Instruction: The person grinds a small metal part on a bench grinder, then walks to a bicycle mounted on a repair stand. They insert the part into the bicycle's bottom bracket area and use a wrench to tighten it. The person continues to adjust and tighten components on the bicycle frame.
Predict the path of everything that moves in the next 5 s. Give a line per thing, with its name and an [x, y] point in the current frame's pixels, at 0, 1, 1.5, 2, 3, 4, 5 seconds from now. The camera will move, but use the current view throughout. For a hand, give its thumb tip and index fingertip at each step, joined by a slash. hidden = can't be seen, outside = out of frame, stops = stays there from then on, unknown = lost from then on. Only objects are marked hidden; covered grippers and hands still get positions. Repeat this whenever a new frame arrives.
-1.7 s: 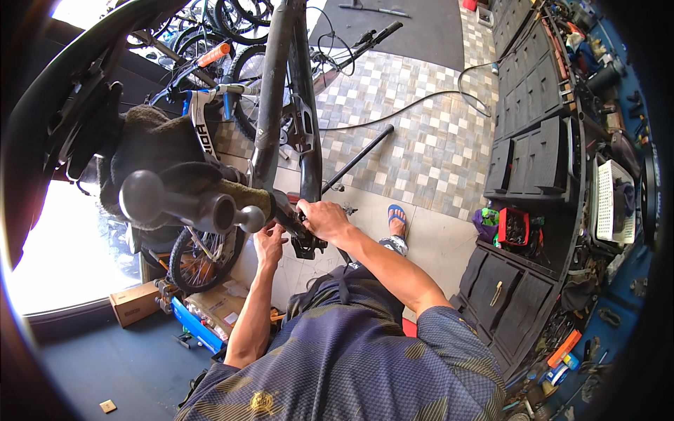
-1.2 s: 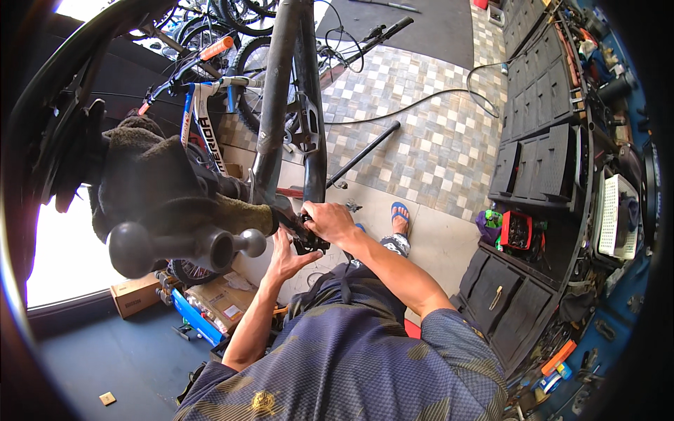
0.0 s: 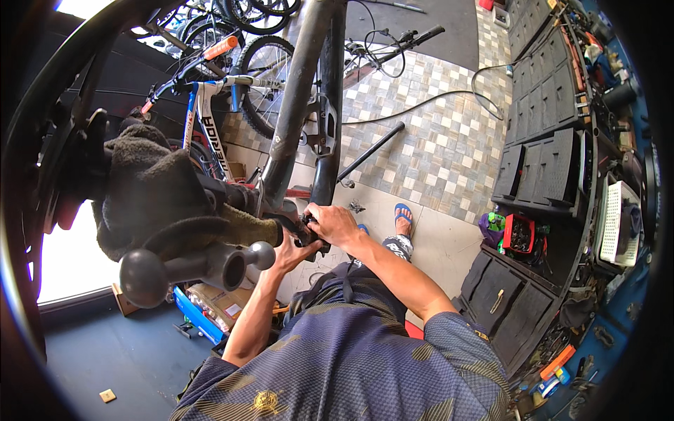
left hand: [314, 246]/[295, 223] [271, 180]/[290, 181] [259, 179]/[283, 183] [263, 187]/[285, 191] [295, 195]/[310, 197] [284, 195]/[303, 196] [284, 194]/[303, 199]
right hand: [309, 224]/[309, 212] [312, 219]/[310, 212] [307, 227]/[312, 214] [317, 222]/[311, 210] [325, 216]/[317, 211] [310, 220]/[304, 210] [312, 220]/[304, 203]

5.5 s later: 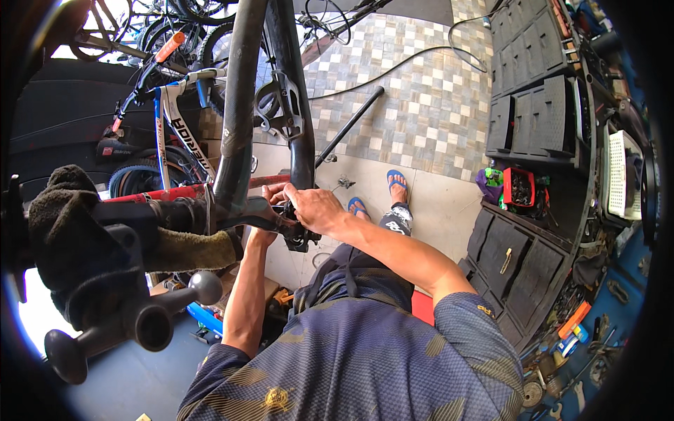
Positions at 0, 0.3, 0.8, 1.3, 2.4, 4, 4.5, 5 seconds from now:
left hand: [262, 186]/[286, 186] [263, 187]/[285, 186] [266, 187]/[287, 186] [267, 186]/[288, 186] [265, 186]/[286, 185] [262, 189]/[285, 188] [264, 186]/[285, 186] [236, 182]/[260, 177]
right hand: [298, 209]/[289, 194] [299, 207]/[292, 198] [300, 213]/[304, 201] [299, 213]/[303, 206] [296, 213]/[301, 204] [300, 214]/[301, 203] [299, 210]/[293, 197] [298, 206]/[293, 196]

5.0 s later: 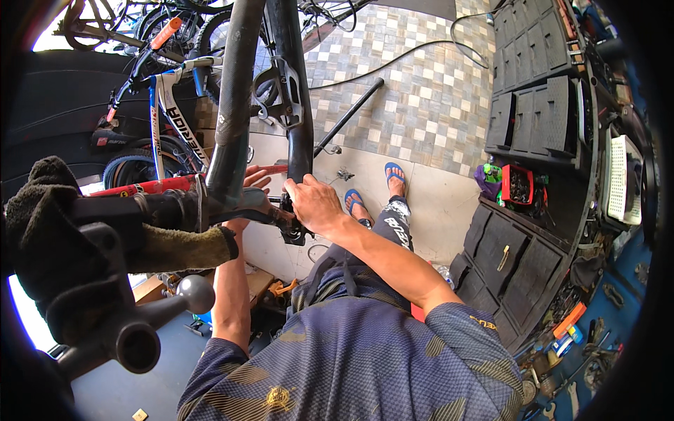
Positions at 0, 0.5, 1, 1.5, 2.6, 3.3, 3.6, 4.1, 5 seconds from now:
left hand: [231, 172]/[257, 168] [222, 168]/[237, 164] [219, 163]/[237, 155] [220, 164]/[243, 156] [269, 155]/[309, 169] [272, 154]/[297, 165] [269, 156]/[298, 166] [251, 155]/[283, 164] [243, 170]/[255, 181]
right hand: [295, 198]/[290, 188] [295, 199]/[292, 192] [294, 197]/[294, 190] [290, 195]/[294, 190] [333, 186]/[323, 176] [313, 230]/[322, 216] [312, 255]/[322, 233] [300, 267]/[303, 247] [304, 274]/[306, 253]

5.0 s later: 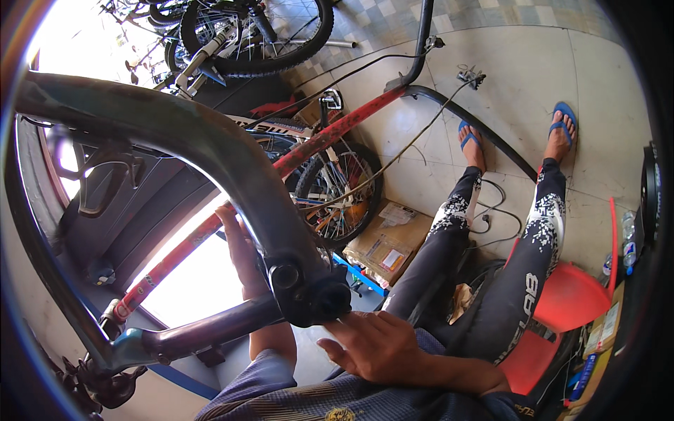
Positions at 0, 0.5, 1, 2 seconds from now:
black suspension link: [289, 288] [291, 290] [287, 298] [301, 297]
left hand: [212, 212]/[259, 197] [217, 206]/[255, 228] [243, 216]/[262, 232] [255, 212]/[278, 221]
right hand: [329, 342]/[326, 317] [316, 346]/[318, 316] [284, 343]/[302, 311] [289, 333]/[319, 284]

